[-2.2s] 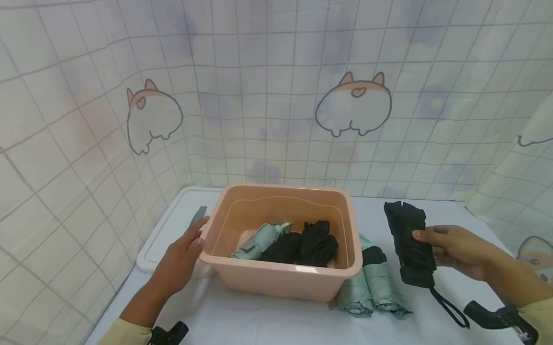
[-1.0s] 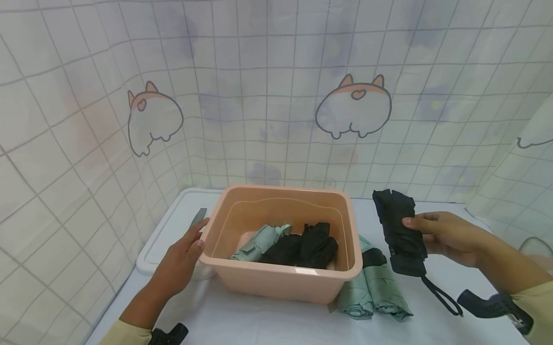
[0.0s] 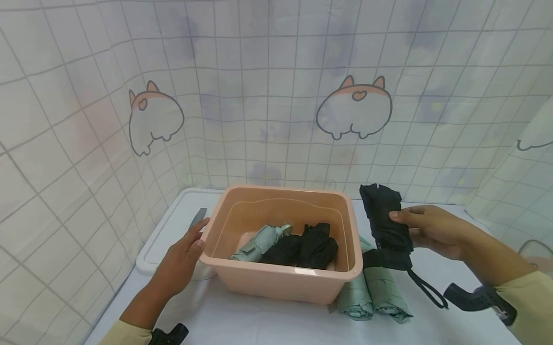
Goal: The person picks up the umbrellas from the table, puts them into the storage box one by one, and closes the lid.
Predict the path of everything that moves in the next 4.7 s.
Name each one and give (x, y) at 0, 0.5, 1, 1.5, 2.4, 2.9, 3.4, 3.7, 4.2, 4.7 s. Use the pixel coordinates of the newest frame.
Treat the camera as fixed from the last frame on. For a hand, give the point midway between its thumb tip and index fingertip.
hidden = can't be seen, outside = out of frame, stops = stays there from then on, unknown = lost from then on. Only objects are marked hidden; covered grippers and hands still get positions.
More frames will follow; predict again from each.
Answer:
black folded umbrella with wrist strap: (387, 226) (380, 224) (370, 226) (365, 223) (319, 242) stops
right hand: (384, 214) (378, 211) (372, 211) (368, 208) (362, 212) (372, 225) (379, 233) (381, 239) (385, 250) (385, 262)

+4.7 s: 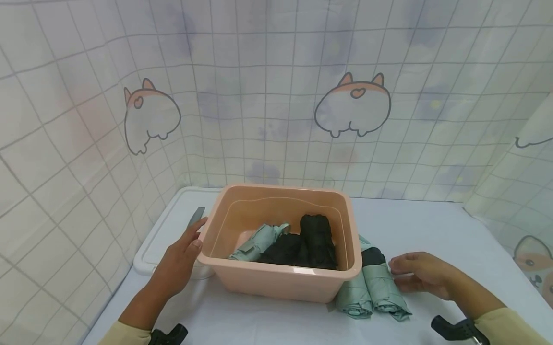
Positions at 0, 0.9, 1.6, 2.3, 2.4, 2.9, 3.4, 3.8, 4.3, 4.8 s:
mint green folded umbrella with black band: (381, 284) (381, 284) (383, 283) (387, 275) (387, 273) (391, 261) (393, 251) (394, 241) (393, 233) (389, 226)
right hand: (384, 261) (376, 269) (378, 266) (385, 256) (386, 255) (392, 245) (395, 235) (396, 226) (395, 217) (392, 211)

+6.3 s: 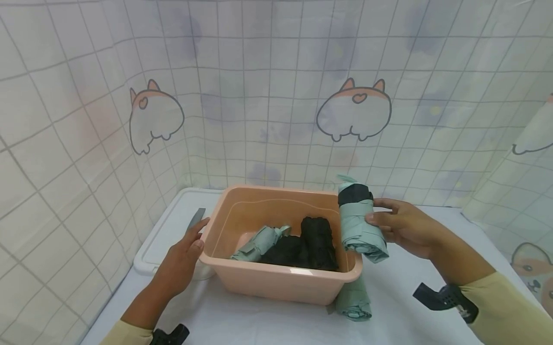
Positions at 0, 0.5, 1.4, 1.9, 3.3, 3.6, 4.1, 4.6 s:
mint green folded umbrella with black band: (360, 222) (354, 221) (339, 220) (333, 221) (271, 245) stops
right hand: (362, 208) (355, 206) (342, 206) (335, 207) (356, 215) (362, 221) (368, 239) (369, 256)

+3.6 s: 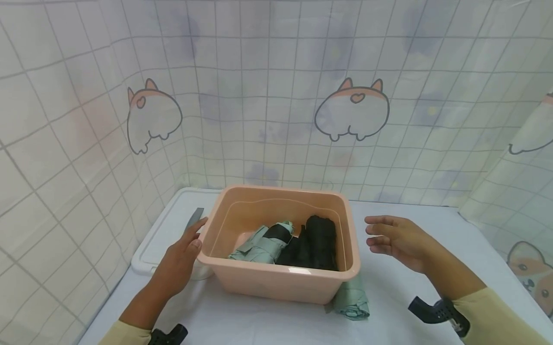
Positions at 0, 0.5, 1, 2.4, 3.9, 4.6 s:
mint green folded umbrella: (352, 292) (352, 292) (352, 292) (352, 292) (364, 275) (370, 259)
right hand: (360, 220) (366, 238) (367, 255) (347, 268) (360, 260) (369, 245)

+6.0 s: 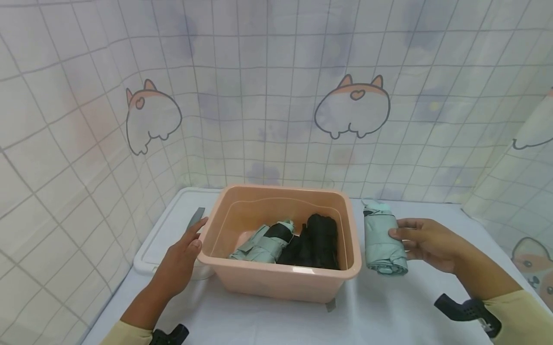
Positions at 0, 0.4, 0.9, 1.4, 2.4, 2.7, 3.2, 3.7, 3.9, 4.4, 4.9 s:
mint green folded umbrella: (383, 239) (385, 233) (380, 228) (369, 224) (346, 221) (342, 221) (324, 230) (291, 242) stops
right hand: (383, 228) (384, 221) (379, 215) (369, 211) (346, 208) (341, 208) (339, 206) (345, 206) (347, 208) (352, 219) (347, 260)

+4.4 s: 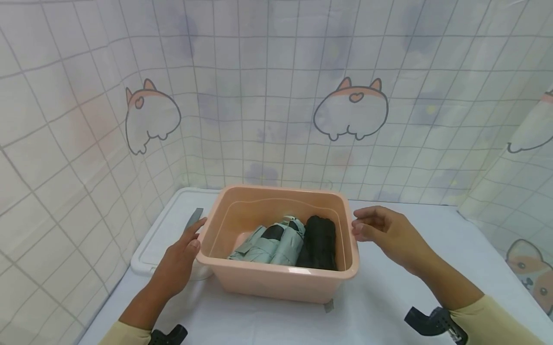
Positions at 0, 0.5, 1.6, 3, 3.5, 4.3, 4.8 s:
left hand: (205, 226) (206, 225) (190, 224) (191, 225) (191, 229) stops
right hand: (350, 220) (345, 260) (348, 275) stops

